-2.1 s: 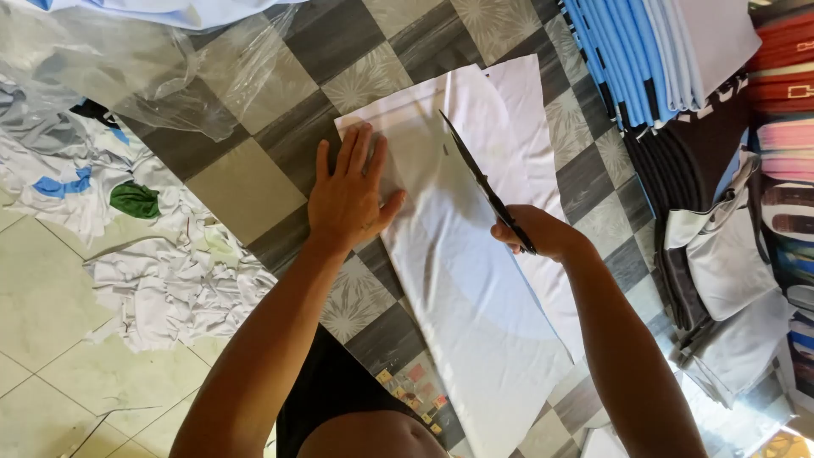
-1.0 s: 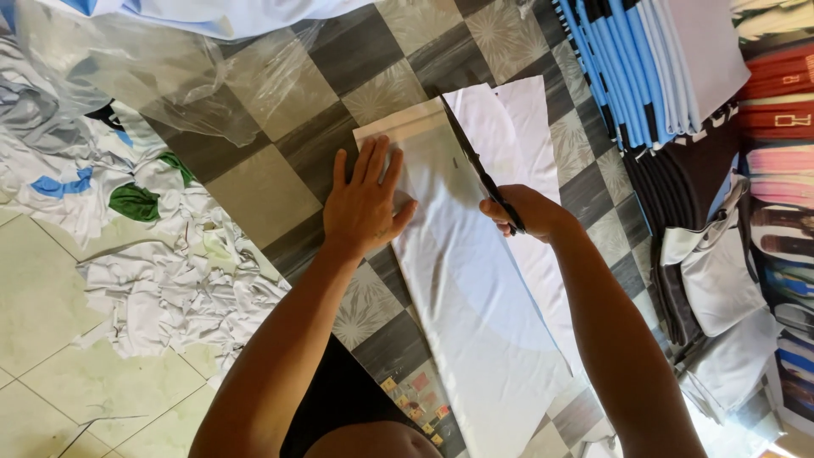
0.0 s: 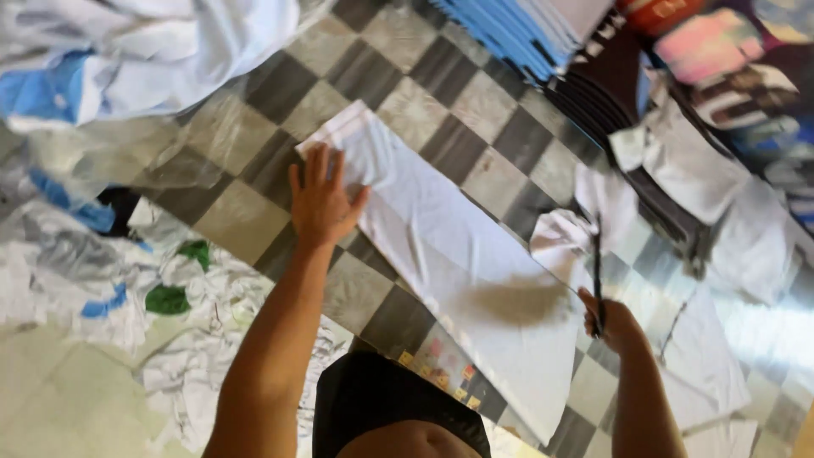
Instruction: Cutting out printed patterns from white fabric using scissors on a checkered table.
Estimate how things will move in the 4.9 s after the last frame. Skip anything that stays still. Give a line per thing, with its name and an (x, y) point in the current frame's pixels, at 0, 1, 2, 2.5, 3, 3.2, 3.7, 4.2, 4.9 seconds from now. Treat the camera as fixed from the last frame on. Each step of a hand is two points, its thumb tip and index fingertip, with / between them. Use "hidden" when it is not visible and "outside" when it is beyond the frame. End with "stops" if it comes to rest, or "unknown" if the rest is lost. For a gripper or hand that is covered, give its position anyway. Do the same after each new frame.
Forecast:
large black scissors: (598, 282) outside (321, 339) (299, 280) (302, 269) (305, 262) (313, 247) (330, 224) (338, 212)
long white fabric offcut: (582, 223) (697, 441) stops
small white fabric strip: (331, 130) (331, 130) (331, 130) (331, 130) (331, 130) (331, 130) (344, 176) (342, 175) (336, 174)
left hand: (366, 190)/(340, 153) (620, 385)/(626, 351) (324, 226)/(330, 216) (316, 223)/(324, 213) (315, 223)/(325, 215) (315, 223)/(322, 217) (312, 227)/(321, 219) (310, 229)/(319, 218) (311, 230)/(310, 221)
right hand: (578, 290)/(588, 311) outside (303, 363)/(297, 385) (274, 282)/(272, 308) (280, 268)/(272, 296) (282, 261)/(279, 289) (291, 246)/(286, 276) (310, 225)/(301, 251) (318, 210)/(316, 236)

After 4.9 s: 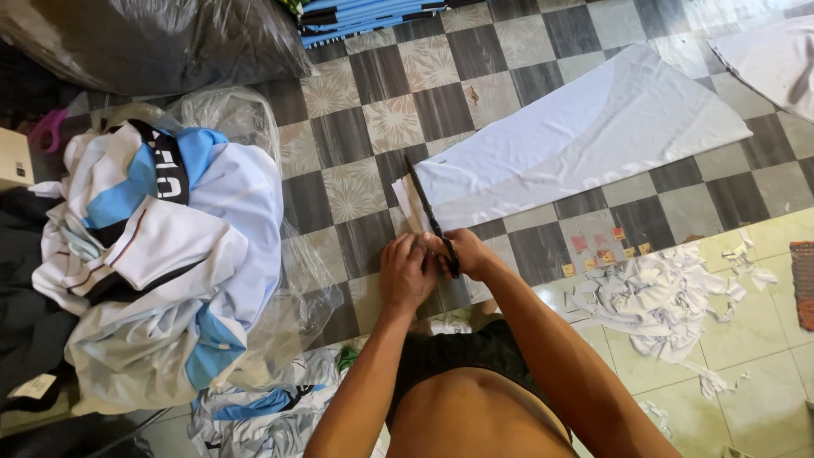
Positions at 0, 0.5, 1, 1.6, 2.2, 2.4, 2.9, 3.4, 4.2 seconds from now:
large black scissors: (434, 224) (550, 233) (748, 216) (741, 215) (636, 190) (631, 172) (714, 190) (715, 190) (730, 154)
tapered printed sleeve panel: (585, 140) (599, 137) (583, 136) (600, 129) (593, 130) (593, 131) (605, 124) (626, 123) (608, 133)
small white fabric strip: (408, 204) (429, 193) (426, 141) (552, 189) (435, 250) stops
left hand: (432, 253)/(425, 249) (439, 207)/(426, 207) (430, 162)/(423, 154) (541, 171)/(522, 171) (518, 182)/(498, 185) (498, 186)/(484, 185) (569, 116)/(564, 106) (656, 165)/(652, 154) (579, 189)/(568, 186)
right hand: (423, 236)/(437, 254) (540, 248)/(548, 270) (727, 219)/(723, 240) (717, 222)/(717, 241) (630, 209)/(644, 221) (618, 185)/(632, 203) (695, 196)/(691, 216) (696, 194)/(694, 213) (640, 174)/(664, 164)

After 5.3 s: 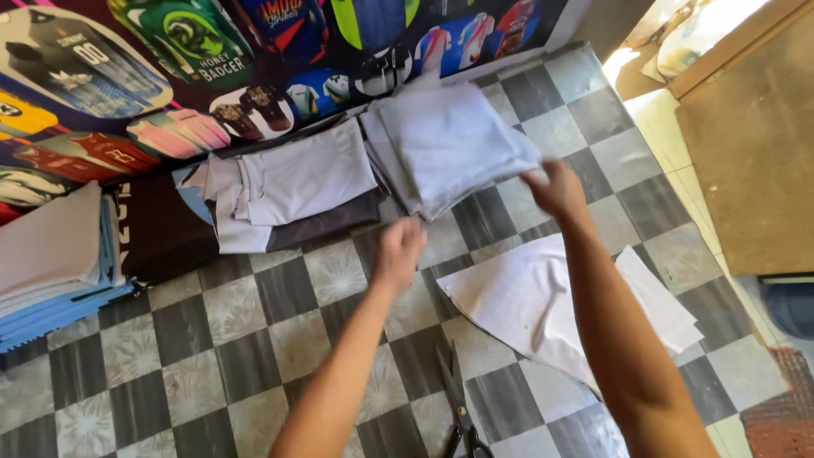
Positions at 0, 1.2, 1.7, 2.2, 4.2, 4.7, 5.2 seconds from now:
large black scissors: (462, 417) (462, 417) (444, 395) (428, 375) hidden hidden outside
tapered printed sleeve panel: (452, 142) (428, 194) stops
white fabric sheet with blue and black SAMODA INC print: hidden hidden outside outside (290, 370) (273, 247) (270, 392)
left hand: (423, 237)/(419, 230) outside outside outside outside outside outside

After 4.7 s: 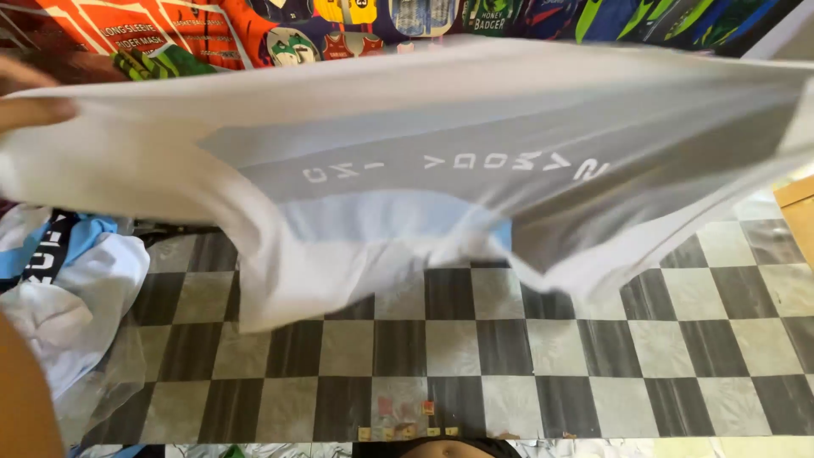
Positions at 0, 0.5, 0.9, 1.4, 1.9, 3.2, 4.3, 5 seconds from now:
white fabric sheet with blue and black SAMODA INC print: (432, 172) (438, 252) (439, 282) (438, 321) (438, 355) (432, 331) (469, 333) (471, 332)
left hand: (78, 108)/(80, 102) (39, 312)/(53, 305) (171, 357)/(173, 347) (116, 402)/(123, 390) (100, 363)/(107, 365) (228, 280)/(225, 279) (258, 240)/(257, 248) (272, 234)/(266, 242)

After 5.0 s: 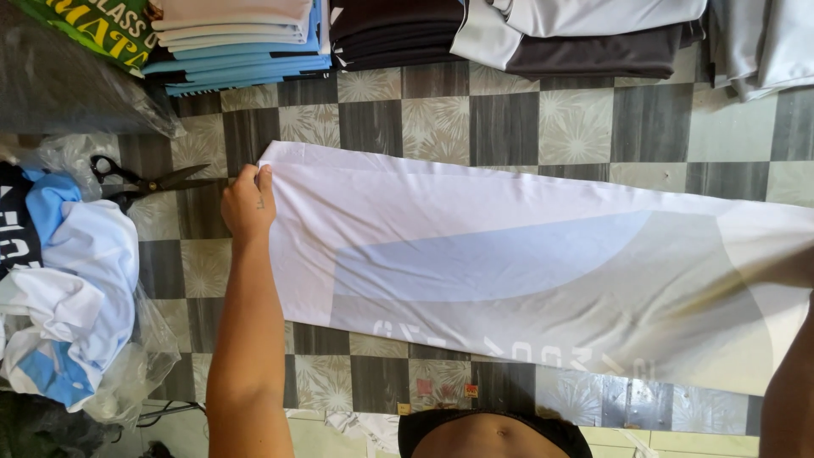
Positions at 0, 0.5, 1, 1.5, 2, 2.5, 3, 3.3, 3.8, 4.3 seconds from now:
large black scissors: (144, 186) (144, 186) (144, 186) (144, 186) (144, 186) (164, 170) (245, 387) outside (346, 436) (339, 418)
white fabric sheet with blue and black SAMODA INC print: (521, 267) (520, 265) (481, 271) (477, 270) (511, 264) stops
left hand: (265, 168)/(261, 176) (315, 291)/(294, 267) (312, 312)/(281, 284) (310, 324)/(280, 294) (234, 261)/(201, 242) (169, 180)/(164, 161) (238, 379)/(265, 378) (317, 429)/(333, 429) (280, 352)/(278, 346) (278, 355)/(277, 349)

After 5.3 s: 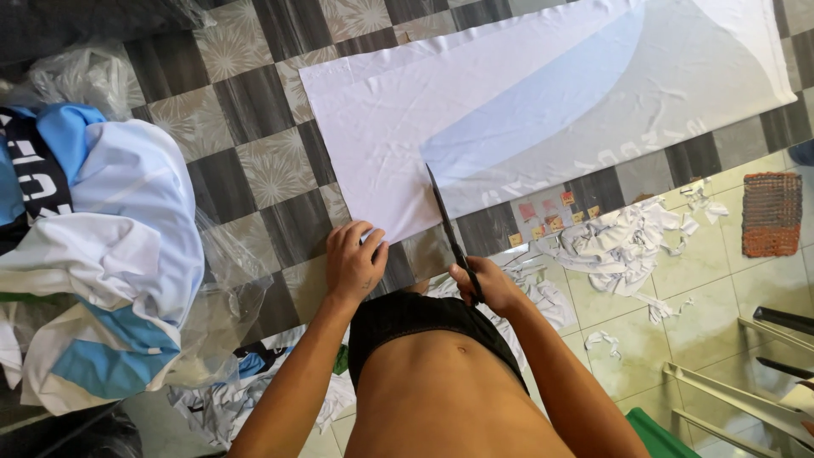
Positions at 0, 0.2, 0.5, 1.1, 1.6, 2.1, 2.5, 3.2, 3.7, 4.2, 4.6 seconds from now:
large black scissors: (454, 246) (450, 239) (446, 226) (434, 203) (426, 179) (423, 150) (415, 125) (415, 120) (602, 223) (756, 212) (787, 173)
rectangular white fabric offcut: hidden hidden hidden hidden hidden hidden (367, 149) (352, 182) (333, 202) stops
left hand: (385, 242)/(382, 232) (385, 242)/(381, 233) (385, 243)/(381, 233) (383, 244)/(380, 234) (384, 245)/(380, 235) (384, 246)/(380, 237) (384, 246)/(380, 236) (373, 273)/(363, 276) (486, 177)/(468, 142) (476, 166)/(447, 132) (508, 150)/(474, 127)
right hand: (446, 266)/(459, 281) (441, 259)/(456, 273) (436, 247)/(452, 264) (423, 223)/(439, 242) (415, 200)/(433, 217) (411, 171)/(429, 193) (403, 143)/(422, 166) (406, 132)/(422, 162) (593, 242)/(597, 257) (747, 227)/(724, 246) (773, 196)/(775, 209)

